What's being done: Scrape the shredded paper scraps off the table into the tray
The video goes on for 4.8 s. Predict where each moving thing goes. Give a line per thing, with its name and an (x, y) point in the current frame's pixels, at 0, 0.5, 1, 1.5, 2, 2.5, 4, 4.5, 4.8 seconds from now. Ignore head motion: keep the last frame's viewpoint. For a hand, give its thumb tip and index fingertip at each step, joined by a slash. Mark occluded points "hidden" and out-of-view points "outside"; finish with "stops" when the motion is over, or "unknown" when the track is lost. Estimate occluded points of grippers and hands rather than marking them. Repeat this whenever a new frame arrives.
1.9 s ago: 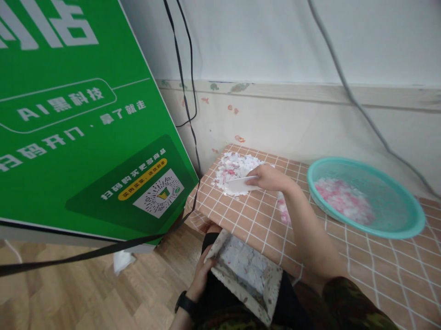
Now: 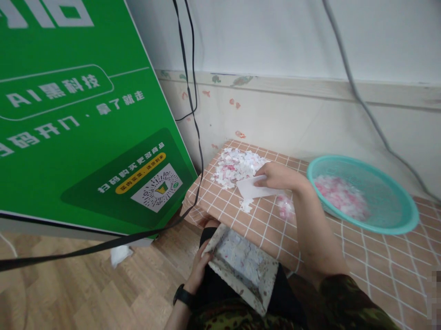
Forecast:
white flat scraper card: (254, 188) (254, 186) (266, 186) (259, 200) (256, 203) (252, 206) (258, 189) (258, 189) (257, 194)
right hand: (258, 183)/(260, 187) (259, 183)/(260, 187) (273, 187)/(269, 188) (270, 204)/(264, 205) (261, 206)/(257, 208) (260, 208)/(264, 218) (265, 192)/(262, 191) (265, 191)/(261, 191) (265, 194)/(262, 197)

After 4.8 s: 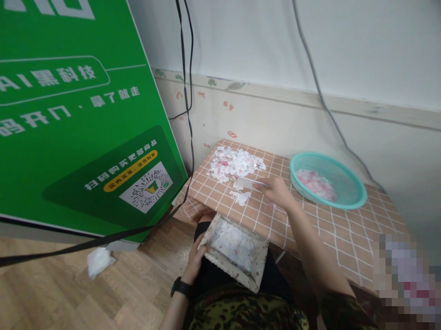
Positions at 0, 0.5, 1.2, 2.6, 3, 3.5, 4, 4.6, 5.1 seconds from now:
stained rectangular tray: (234, 251) (233, 251) (234, 250) (229, 242) stops
white flat scraper card: (251, 184) (247, 181) (248, 190) (257, 224) (257, 215) (256, 215) (244, 216) (249, 210) (248, 212)
small clump of white paper scraps: (240, 196) (240, 196) (241, 198) (240, 207) (239, 205) (237, 205) (237, 203) (233, 209) (221, 235)
left hand: (207, 244)/(209, 233) (207, 245)/(209, 233) (207, 245)/(210, 233) (201, 234)/(203, 235) (201, 235)/(202, 237) (201, 236)/(202, 234) (199, 235)/(202, 228) (199, 235)/(201, 229) (199, 234)/(200, 232)
right hand: (257, 184)/(255, 187) (255, 183)/(251, 184) (253, 190)/(250, 193) (268, 226)/(265, 235) (265, 221)/(256, 217) (265, 223)/(255, 217) (258, 221)/(248, 217) (258, 214)/(251, 212) (254, 214)/(249, 216)

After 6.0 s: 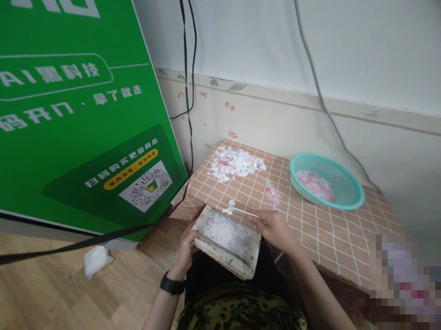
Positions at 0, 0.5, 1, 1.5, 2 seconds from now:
white flat scraper card: (244, 214) (249, 205) (242, 203) (240, 196) (284, 183)
left hand: (199, 233)/(201, 225) (199, 233)/(201, 225) (199, 233)/(201, 225) (199, 233)/(202, 226) (201, 236)/(203, 236)
right hand: (252, 216)/(246, 218) (254, 210)/(247, 208) (246, 208)/(240, 208) (244, 195)/(242, 201) (287, 189)/(284, 190)

